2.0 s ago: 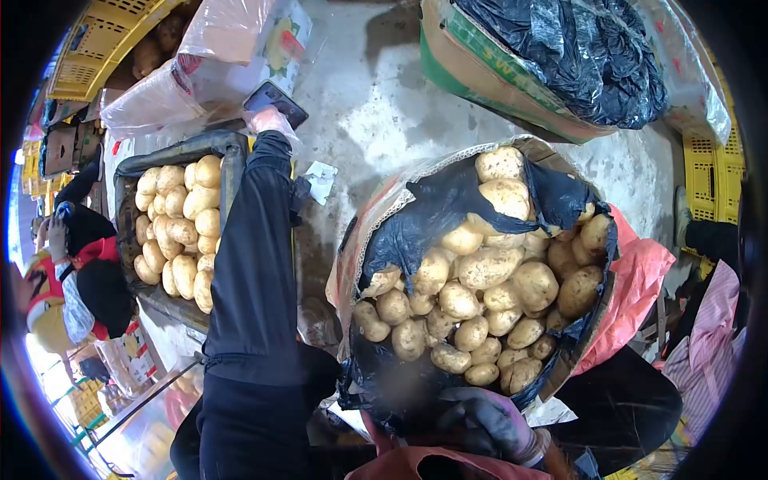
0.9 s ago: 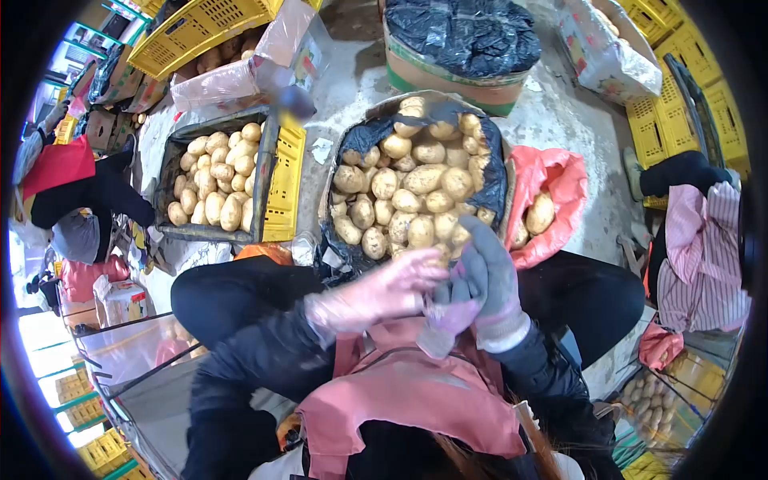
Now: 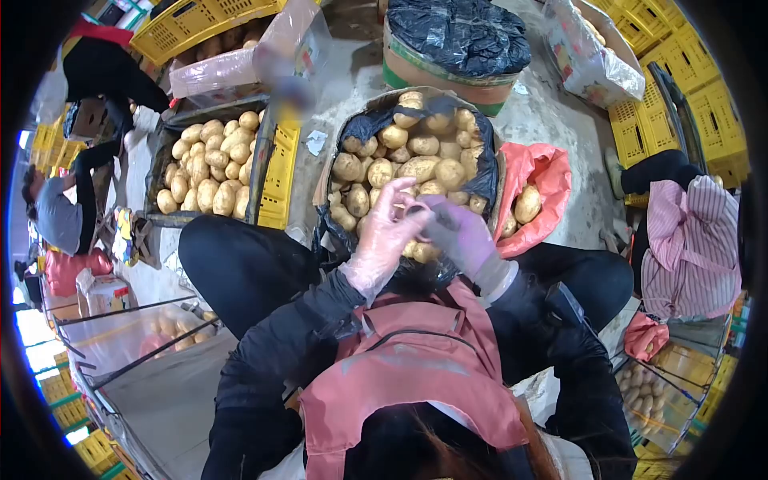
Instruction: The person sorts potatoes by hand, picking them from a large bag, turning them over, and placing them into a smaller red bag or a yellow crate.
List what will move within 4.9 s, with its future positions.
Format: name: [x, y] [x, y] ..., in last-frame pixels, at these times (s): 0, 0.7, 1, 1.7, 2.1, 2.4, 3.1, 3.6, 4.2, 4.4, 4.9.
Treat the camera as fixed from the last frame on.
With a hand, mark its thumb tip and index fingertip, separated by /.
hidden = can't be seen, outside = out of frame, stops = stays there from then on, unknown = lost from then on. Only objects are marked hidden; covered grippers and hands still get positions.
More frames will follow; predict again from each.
left hand: [425, 218]/[411, 182] [400, 248]/[408, 247] [413, 194]/[427, 191] [426, 199]/[441, 182] [437, 194]/[447, 178] [443, 195]/[460, 166] [427, 236]/[433, 234] [393, 203]/[396, 185] [417, 241]/[422, 233] [399, 216]/[403, 219] [420, 184]/[439, 174]
right hand: [427, 221]/[426, 216] [422, 248]/[431, 247] [395, 278]/[407, 279] [385, 288]/[395, 284] [380, 294]/[397, 289] [380, 282]/[399, 280] [473, 167]/[472, 154] [430, 195]/[443, 181] [419, 220]/[425, 222] [411, 232]/[418, 232] [389, 273]/[404, 271]

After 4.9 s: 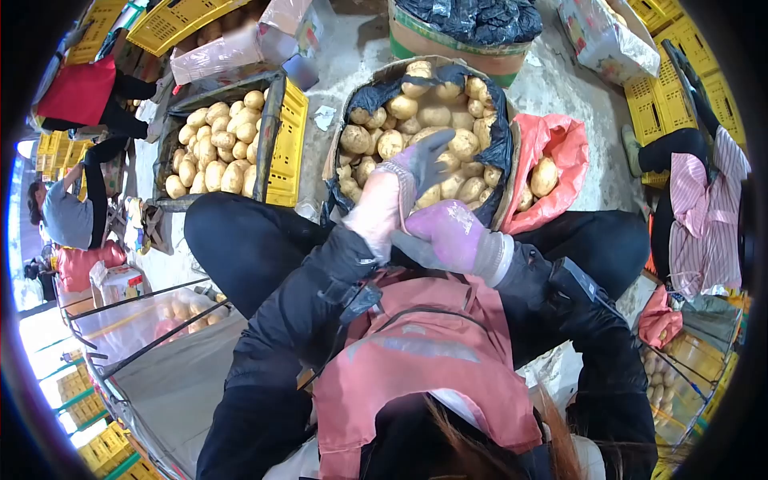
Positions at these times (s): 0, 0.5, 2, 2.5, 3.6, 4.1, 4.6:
round pale potato: hidden hidden [433, 178] [398, 190] hidden hidden hidden
left hand: [430, 150]/[449, 140] [465, 199]/[484, 189] [454, 189]/[442, 157] [360, 126]/[376, 134] [345, 136]/[343, 126] [439, 126]/[433, 139] [396, 212]/[390, 204]
right hand: [398, 245]/[414, 243] [408, 285]/[417, 279] [468, 161]/[426, 161] [428, 163]/[394, 175] [525, 127]/[501, 123] [528, 130]/[509, 125] [508, 165]/[496, 140]

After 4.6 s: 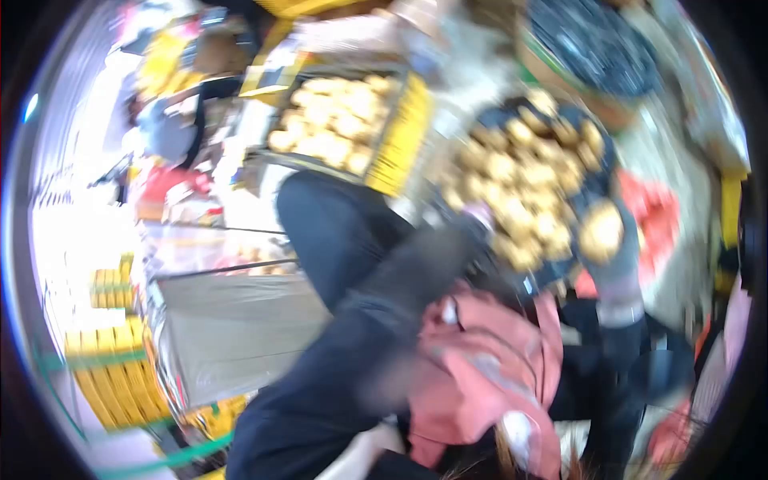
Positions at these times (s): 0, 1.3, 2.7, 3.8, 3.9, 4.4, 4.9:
small oval potato: [601, 232] [536, 257] [549, 255] [551, 261] [550, 261] [551, 259] [553, 244]
large oval potato: hidden [508, 182] [532, 188] [532, 199] [530, 201] [356, 118] hidden
left hand: [486, 233]/[483, 224] [512, 187]/[513, 170] [500, 155]/[510, 144] [525, 219]/[532, 168] [526, 216]/[531, 174] [370, 121]/[385, 117] [479, 197]/[478, 178]
right hand: [600, 223]/[596, 194] [547, 203]/[517, 215] [560, 205]/[538, 190] [542, 220]/[542, 200] [539, 226]/[543, 199] [559, 220]/[541, 208] [557, 214]/[546, 194]

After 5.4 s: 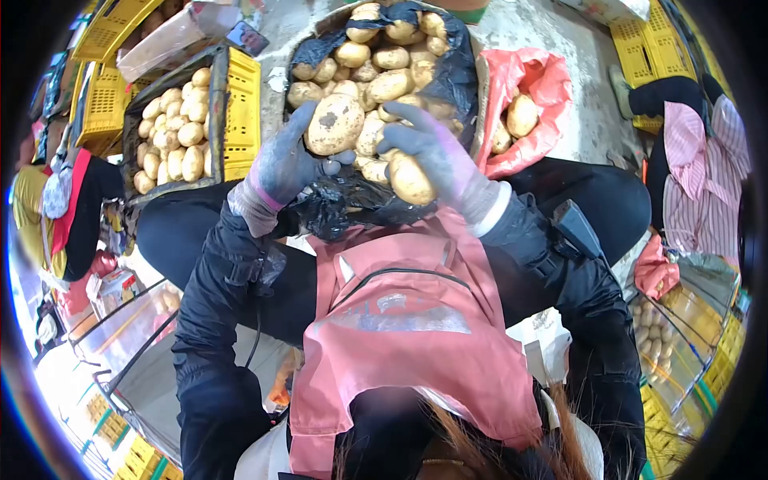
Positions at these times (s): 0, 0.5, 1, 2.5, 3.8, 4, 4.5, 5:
small oval potato: [410, 179] [402, 191] [407, 193] [418, 197] [437, 123] [430, 123] [406, 166] [406, 185]
dirt-speckled potato: [335, 125] [362, 129] [373, 140] [360, 125] hidden hidden hidden hidden
smooth oblong potato: hidden hidden hidden hidden [345, 94] [352, 93] [349, 123] [368, 133]
left hand: [345, 153]/[345, 111] [362, 144]/[358, 106] [374, 162]/[368, 107] [338, 129]/[343, 92] [359, 105]/[336, 85] [365, 101]/[345, 75] [342, 145]/[339, 96] [344, 135]/[348, 103]
right hand: [379, 135]/[384, 109] [371, 139]/[372, 112] [384, 153]/[380, 123] [374, 151]/[375, 107] [427, 106]/[418, 87] [419, 114]/[413, 95] [398, 124]/[376, 126] [384, 141]/[366, 120]

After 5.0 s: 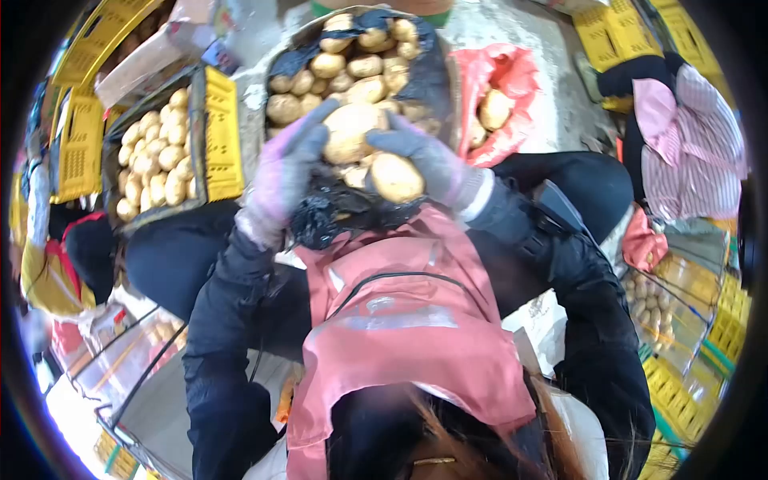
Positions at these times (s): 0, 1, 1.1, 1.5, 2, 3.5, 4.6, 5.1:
red plastic bag: [496, 102] [492, 110] [487, 109] [512, 92] [508, 99] [518, 90] stops
large long potato: hidden hidden hidden hidden hidden hidden [348, 106] [359, 140]
left hand: [331, 135]/[332, 106] [475, 100]/[463, 80] [468, 100]/[465, 77] [470, 60]/[470, 58] [471, 73]/[469, 62] [412, 191]/[473, 153] [340, 96]/[344, 111] [306, 114]/[320, 117]
right hand: [372, 136]/[351, 120] [533, 73]/[549, 73] [524, 90]/[534, 91] [565, 72]/[561, 67] [566, 66]/[564, 55] [302, 195]/[290, 163] [420, 70]/[413, 56] [380, 110]/[359, 122]

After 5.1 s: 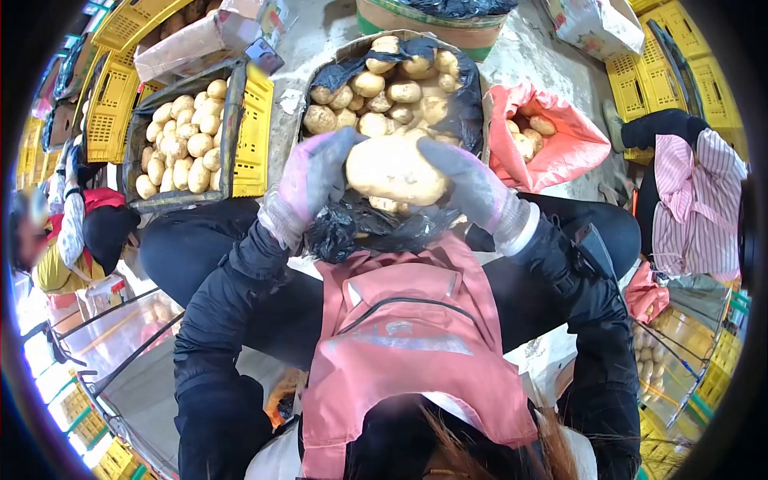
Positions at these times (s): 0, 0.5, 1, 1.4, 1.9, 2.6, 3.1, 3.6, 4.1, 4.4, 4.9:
large long potato: [397, 169] [368, 156] [301, 101] [174, 8] hidden hidden hidden hidden hidden hidden hidden
large plump potato: hidden hidden hidden hidden hidden [413, 126] [364, 173] [61, 391] [76, 417] [83, 430] hidden
left hand: [351, 136]/[361, 139] [366, 183]/[352, 118] [264, 100]/[288, 89] [208, 6]/[220, 10] [447, 142]/[432, 94] [424, 154]/[397, 108] [356, 200]/[341, 142] [72, 400]/[60, 385] unknown
right hand: [423, 146]/[399, 152] [398, 156]/[396, 120] [416, 129]/[406, 119] [448, 102]/[432, 92] [500, 60]/[478, 52] [489, 78]/[470, 66] [421, 153]/[390, 132] [408, 139]/[384, 131] [422, 128]/[403, 123] [432, 127]/[412, 123] [427, 128]/[407, 130]

